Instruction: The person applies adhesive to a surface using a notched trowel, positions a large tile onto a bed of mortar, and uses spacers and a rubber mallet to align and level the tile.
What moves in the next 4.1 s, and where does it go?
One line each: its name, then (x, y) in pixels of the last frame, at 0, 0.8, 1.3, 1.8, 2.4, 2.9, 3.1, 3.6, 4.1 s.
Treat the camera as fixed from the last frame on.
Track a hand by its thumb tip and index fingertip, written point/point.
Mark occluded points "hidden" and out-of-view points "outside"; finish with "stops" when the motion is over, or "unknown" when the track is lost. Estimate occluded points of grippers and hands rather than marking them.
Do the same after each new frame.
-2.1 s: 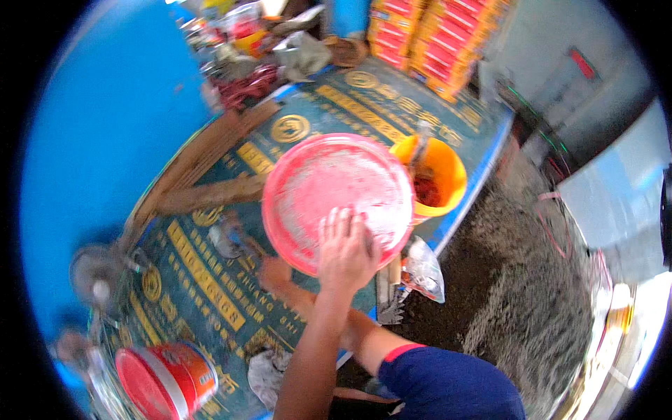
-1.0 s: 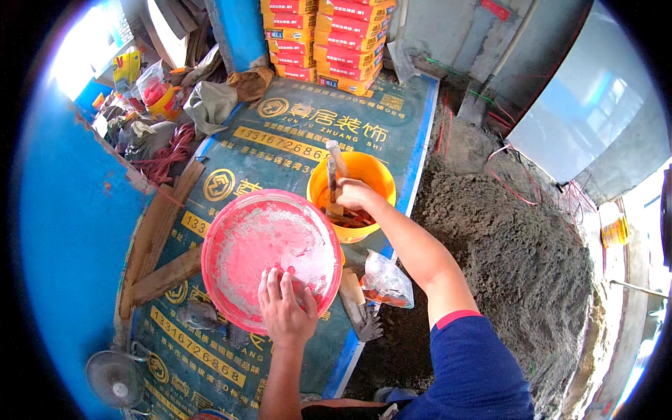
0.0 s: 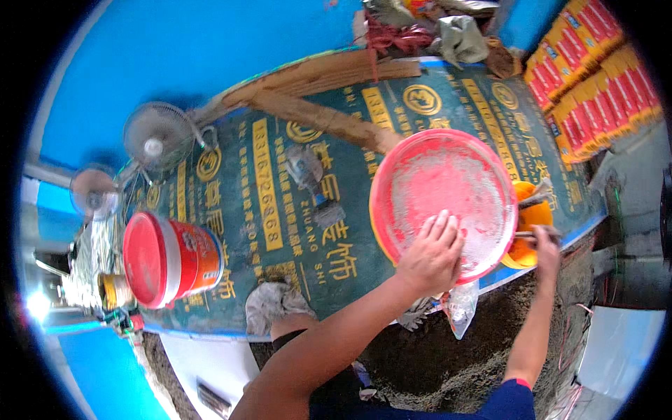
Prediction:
steel flat chisel: (533, 235) (408, 319) (330, 351) (303, 383) (290, 364) (286, 365) (286, 367) (275, 367) (279, 360)
left hand: (459, 257)/(458, 231) (277, 299)/(274, 285) (260, 385)/(241, 382) (259, 392)/(242, 390) (236, 371)/(228, 366) (238, 339)/(239, 340) stops
right hand: (541, 227)/(535, 228) (406, 345)/(407, 346) (338, 364)/(354, 357) (310, 399)/(323, 392) (298, 377)/(300, 364) (297, 377)/(296, 367) (299, 382)/(298, 372) (288, 379)/(285, 370) (289, 368)/(289, 361)

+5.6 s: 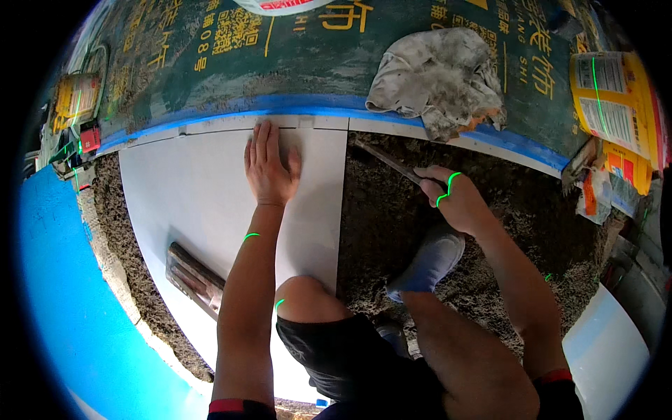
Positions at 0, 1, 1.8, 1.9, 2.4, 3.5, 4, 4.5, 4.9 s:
steel flat chisel: (400, 168) (396, 186) (378, 183) (383, 185) (379, 177) hidden hidden (72, 209) (97, 176)
left hand: (292, 148)/(275, 125) (287, 147)/(271, 125) (277, 152)/(258, 131) (278, 152)/(258, 131) (292, 144)/(257, 135) (244, 305)/(223, 305) (213, 274)/(206, 283) (165, 254)/(167, 276) (163, 253)/(162, 275)
right hand: (424, 183)/(421, 172) (423, 201)/(416, 190) (418, 197)/(414, 190) (419, 197)/(414, 190) (423, 205)/(411, 169) (488, 157)/(508, 157) (128, 200)/(175, 227) (65, 213)/(70, 206) (97, 184)/(99, 179)

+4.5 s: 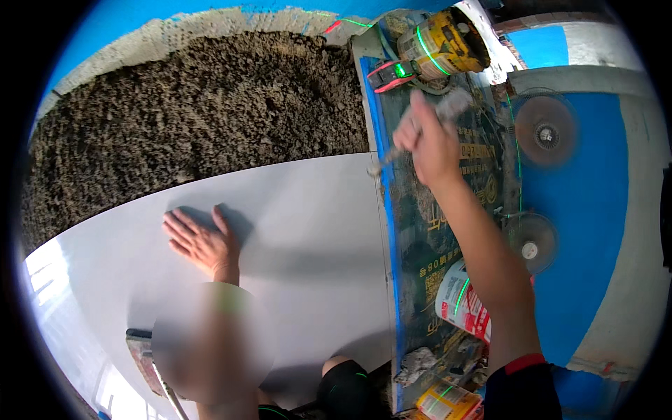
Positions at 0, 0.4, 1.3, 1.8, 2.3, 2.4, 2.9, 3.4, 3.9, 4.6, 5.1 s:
steel flat chisel: (415, 136) (361, 102) (360, 96) (367, 82) (342, 108) (341, 98) (365, 108) (353, 103) (388, 90) (372, 110) (436, 183)
right hand: (416, 98)/(421, 130) (344, 83)/(353, 100) (349, 76)/(363, 94) (349, 71)/(359, 89) (328, 91)/(334, 113) (328, 79)/(337, 100) (349, 86)/(354, 104) (344, 81)/(349, 101) (360, 82)/(364, 99) (363, 95)/(361, 102) (425, 180)/(439, 179)

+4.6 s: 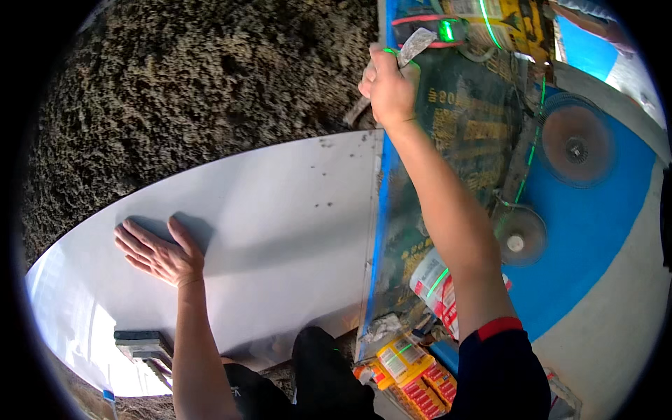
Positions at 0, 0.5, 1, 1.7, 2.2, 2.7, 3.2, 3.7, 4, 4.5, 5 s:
steel flat chisel: (386, 78) (441, 160) (437, 169) stops
right hand: (378, 50)/(371, 60) (429, 155)/(445, 155) (307, 161)/(358, 145) (293, 137)/(348, 124) (307, 126)/(358, 128) (297, 186)/(345, 176) (257, 323)/(256, 301) (328, 350)/(324, 345) (324, 340)/(320, 334) (334, 320)/(347, 307) (318, 323)/(327, 313)

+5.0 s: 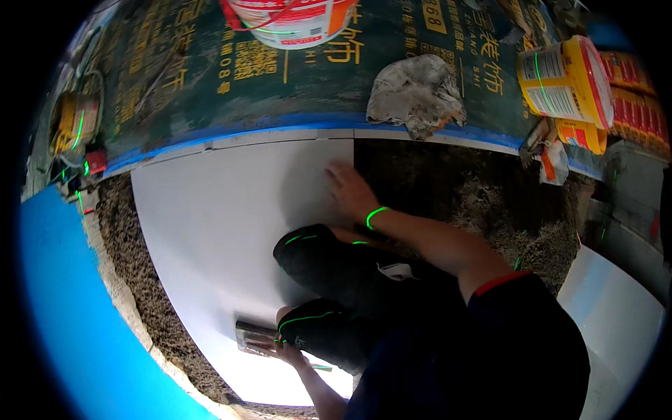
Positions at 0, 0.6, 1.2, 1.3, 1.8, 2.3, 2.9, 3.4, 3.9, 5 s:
white-headed rubber mallet: hidden hidden hidden hidden hidden (611, 129) (602, 123) (625, 148) (649, 183) (292, 407)
notched trowel: (536, 142) (536, 142) (536, 142) (536, 142) (536, 142) (536, 142) (536, 142) (536, 142) (536, 142) (534, 155)
left hand: (284, 338)/(281, 332) (266, 348)/(262, 344) (285, 346)/(275, 341) (286, 347)/(274, 342) (266, 325)/(246, 331) (245, 277)/(225, 276) (573, 114)/(585, 94) (568, 100)/(567, 93) (528, 92)/(520, 67) (294, 397)/(297, 402)
right hand: (332, 191)/(328, 172) (320, 186)/(327, 154) (332, 157)/(330, 144) (328, 161)/(325, 148) (423, 176)/(425, 179) (547, 155)/(547, 158) (599, 119)/(606, 123) (601, 108)/(600, 106) (645, 202)/(641, 192) (463, 170)/(455, 150)

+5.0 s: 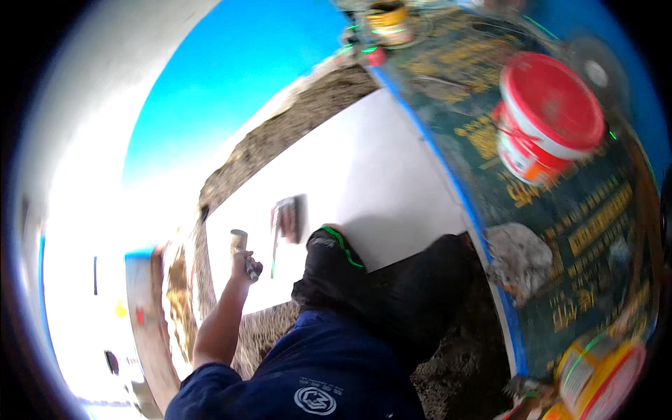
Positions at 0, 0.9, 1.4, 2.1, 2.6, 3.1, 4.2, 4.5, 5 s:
white-headed rubber mallet: (243, 253) (239, 343) (237, 274) (236, 229) stops
notched trowel: (527, 393) hidden hidden (272, 208) (199, 246) (208, 258) (221, 274) (225, 285) (230, 290)
left hand: (253, 254)/(248, 258) (252, 349)/(255, 354) (250, 277)/(252, 279) (234, 285)/(227, 288) (235, 289)/(227, 295) (237, 286)/(230, 291) stops
right hand: (489, 325)/(500, 314) (497, 278)/(502, 273) (401, 196)/(413, 179) (245, 221)/(249, 211) (197, 236)/(196, 227) (207, 254)/(207, 249) (213, 274)/(214, 269) (212, 285)/(212, 281) (216, 290)/(218, 285)

